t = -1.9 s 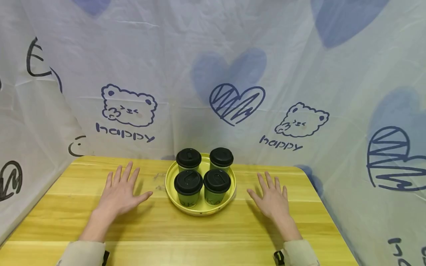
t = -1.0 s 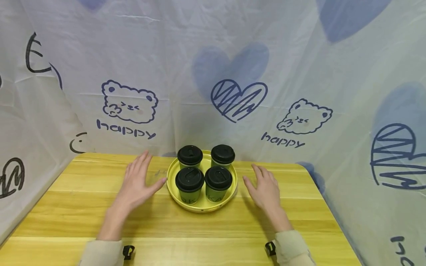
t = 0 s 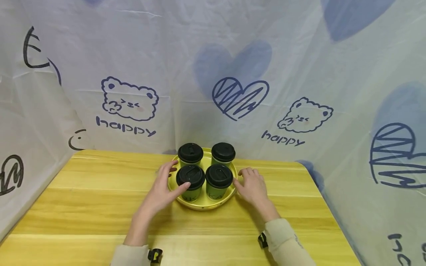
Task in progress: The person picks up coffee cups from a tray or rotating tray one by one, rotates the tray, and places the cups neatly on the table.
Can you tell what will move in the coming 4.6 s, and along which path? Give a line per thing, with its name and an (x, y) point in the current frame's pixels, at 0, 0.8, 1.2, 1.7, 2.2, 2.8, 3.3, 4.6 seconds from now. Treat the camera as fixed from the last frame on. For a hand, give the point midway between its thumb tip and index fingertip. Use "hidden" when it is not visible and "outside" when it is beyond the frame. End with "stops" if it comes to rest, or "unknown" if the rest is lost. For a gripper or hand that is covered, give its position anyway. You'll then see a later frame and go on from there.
green coffee cup with black lid: (190, 183) (190, 183) (191, 183) (190, 182) (187, 180) (180, 176) (174, 174) (143, 175)
left hand: (183, 170) (190, 177) (190, 179) (189, 178) (186, 176) (180, 173) (173, 171) (144, 172)

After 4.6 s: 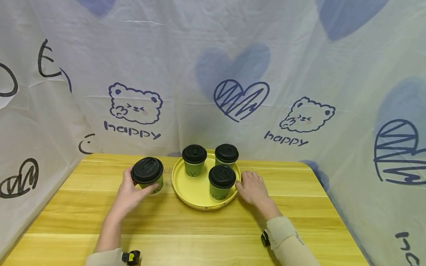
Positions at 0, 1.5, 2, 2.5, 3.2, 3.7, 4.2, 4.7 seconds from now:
green coffee cup with black lid: (148, 176) (122, 161) (118, 158) stops
left hand: (149, 173) (125, 159) (120, 155) (118, 155) (120, 159) (139, 162) (165, 166) (176, 178)

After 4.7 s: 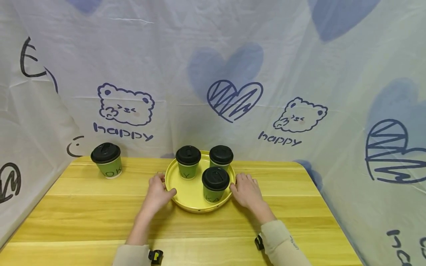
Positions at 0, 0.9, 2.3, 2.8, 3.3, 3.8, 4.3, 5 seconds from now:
green coffee cup with black lid: (215, 185) (213, 186) (206, 188) (202, 188) (198, 187) (195, 187) (191, 185) (187, 183)
green coffee cup with black lid: (221, 159) (222, 161) (224, 166) (224, 169) (224, 172) (223, 175) (222, 178) (220, 181)
green coffee cup with black lid: (188, 162) (189, 162) (193, 159) (195, 157) (197, 156) (200, 156) (202, 156) (206, 156)
right hand: (232, 181) (232, 171) (232, 180) (233, 175) (232, 177) (232, 182) (229, 186) (232, 180)

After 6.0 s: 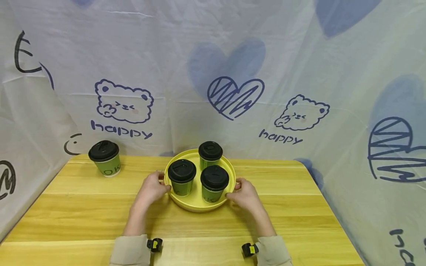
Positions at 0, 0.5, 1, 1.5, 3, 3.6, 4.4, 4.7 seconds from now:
green coffee cup with black lid: (182, 177) (181, 175) (180, 172) (179, 169) (179, 169) (179, 168) stops
green coffee cup with black lid: (214, 184) (211, 185) (206, 186) (203, 186) stops
left hand: (169, 179) (167, 176) (167, 176) (168, 178) (167, 169) (177, 162) stops
right hand: (229, 185) (232, 179) (231, 182) (230, 182) (231, 175) stops

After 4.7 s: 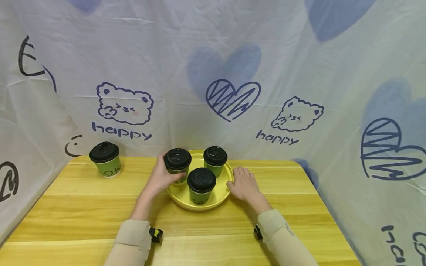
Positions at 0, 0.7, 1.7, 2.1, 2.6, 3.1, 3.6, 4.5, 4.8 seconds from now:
green coffee cup with black lid: (178, 166) (165, 155) (145, 154) (138, 158) stops
left hand: (177, 162) (164, 152) (147, 150) (140, 153) (136, 154) (136, 158) (135, 162) (156, 168) (166, 175)

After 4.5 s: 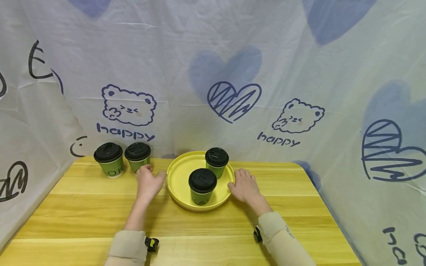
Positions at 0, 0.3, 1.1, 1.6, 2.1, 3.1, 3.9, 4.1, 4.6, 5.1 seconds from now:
green coffee cup with black lid: (202, 186) (202, 186) (201, 187) (197, 186) (194, 186) (188, 183) (185, 181) (184, 179) (183, 178) (181, 177)
green coffee cup with black lid: (216, 163) (216, 163) (216, 163) (217, 165) (218, 167) (218, 171) (218, 173) (218, 173) stops
left hand: (158, 168) (168, 175) (170, 177) (170, 174) (169, 173) (169, 173) (170, 171) (169, 173) stops

